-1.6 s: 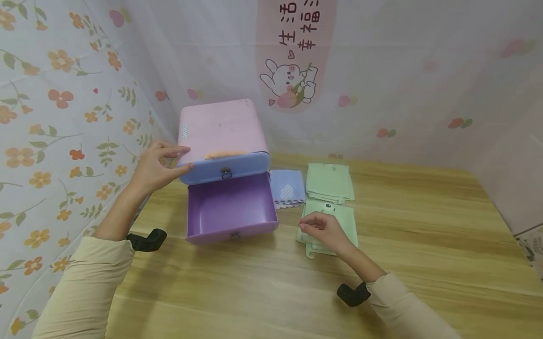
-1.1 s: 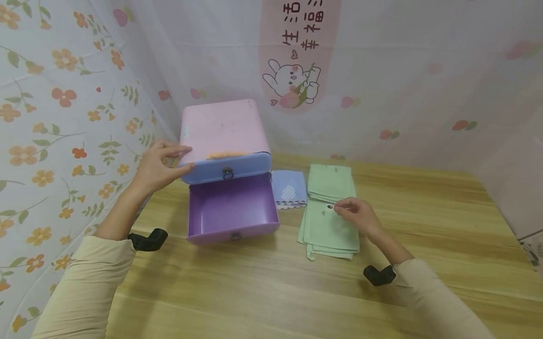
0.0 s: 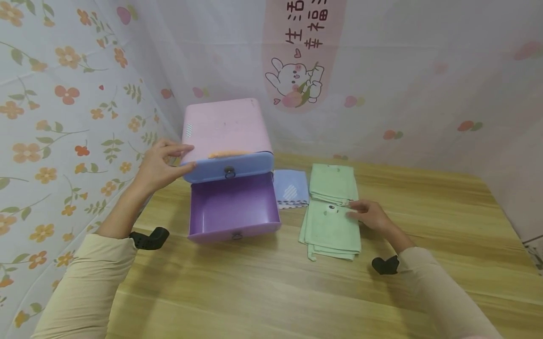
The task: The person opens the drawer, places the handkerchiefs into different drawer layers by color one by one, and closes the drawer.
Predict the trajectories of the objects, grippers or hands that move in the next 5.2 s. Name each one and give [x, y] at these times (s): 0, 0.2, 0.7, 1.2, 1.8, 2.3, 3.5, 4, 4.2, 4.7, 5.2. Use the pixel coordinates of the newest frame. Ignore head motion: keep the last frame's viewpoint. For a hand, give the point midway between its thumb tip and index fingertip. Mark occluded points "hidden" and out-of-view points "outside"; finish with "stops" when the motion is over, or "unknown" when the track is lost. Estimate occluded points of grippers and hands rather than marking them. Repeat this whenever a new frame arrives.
green handkerchief with cartoon eye: [332, 229] [332, 229] [332, 229] [332, 228] [332, 229] [332, 229] [332, 227] [333, 224] [336, 222] [337, 217] [335, 210]
right hand: [352, 210] [350, 211] [350, 213] [350, 218] [349, 212] [349, 219] [350, 217] [350, 214] [350, 211] [347, 206] [346, 198]

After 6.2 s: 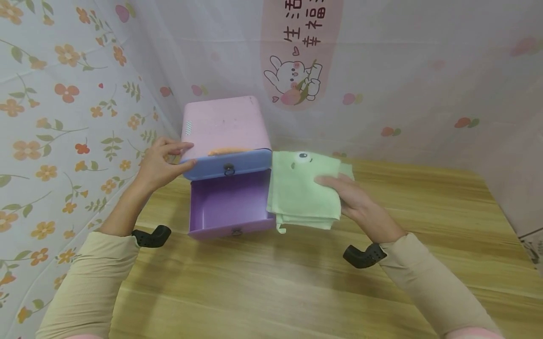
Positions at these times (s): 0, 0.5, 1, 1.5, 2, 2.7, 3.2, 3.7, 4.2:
green handkerchief with cartoon eye: [305, 188] [272, 189] [251, 195] [239, 201] [235, 201] [232, 199] [230, 200] [230, 200] [234, 201]
right hand: [314, 177] [279, 177] [260, 185] [253, 193] [250, 192] [246, 188] [248, 181] [251, 177] [263, 180]

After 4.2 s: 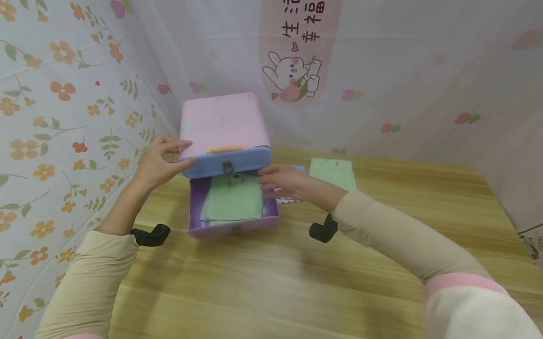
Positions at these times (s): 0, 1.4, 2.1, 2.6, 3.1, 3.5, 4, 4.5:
folded green handkerchief: [333, 174] [333, 174] [333, 174] [330, 177] [332, 177] [335, 178] [334, 184] [333, 198]
right hand: [262, 178] [355, 171] [356, 189] [352, 191] [354, 185] [355, 186] [355, 193] [354, 208]

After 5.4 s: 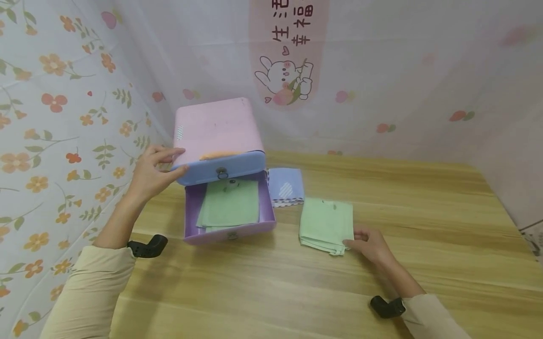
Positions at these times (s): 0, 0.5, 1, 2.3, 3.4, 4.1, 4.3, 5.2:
folded green handkerchief: [327, 224] [324, 225] [323, 226] [324, 226] [323, 211] [303, 196] [292, 195] [236, 201]
right hand: [348, 237] [349, 234] [346, 229] [342, 227] [338, 210] [319, 190] [308, 190] [249, 196]

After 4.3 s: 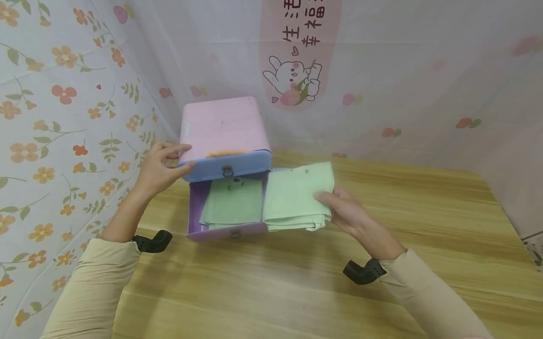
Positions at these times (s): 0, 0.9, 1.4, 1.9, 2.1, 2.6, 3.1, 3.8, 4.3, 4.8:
folded green handkerchief: [298, 195] [242, 199] [231, 202] [229, 202] [228, 200] [228, 197] [229, 194] [236, 197] stops
right hand: [313, 191] [255, 195] [244, 197] [243, 195] [242, 193] [243, 189] [246, 183] [253, 180] [264, 179] [263, 206]

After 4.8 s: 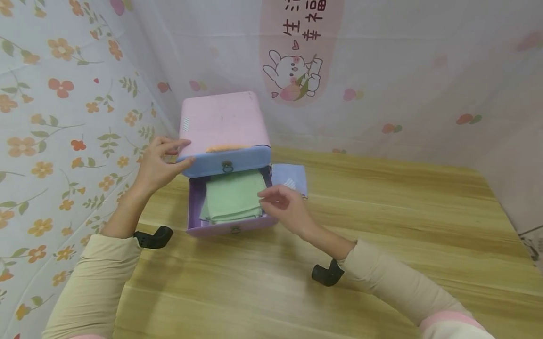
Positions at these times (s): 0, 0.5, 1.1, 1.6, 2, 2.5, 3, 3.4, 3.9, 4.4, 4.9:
purple drawer with ring pull: [233, 226] [233, 226] [233, 226] [232, 224] [231, 204] [229, 189] [230, 178] stops
right hand: [263, 203] [245, 241] [241, 238] [239, 232] [237, 212] [236, 192] [235, 183] [234, 182] [236, 184] [245, 191] [243, 197]

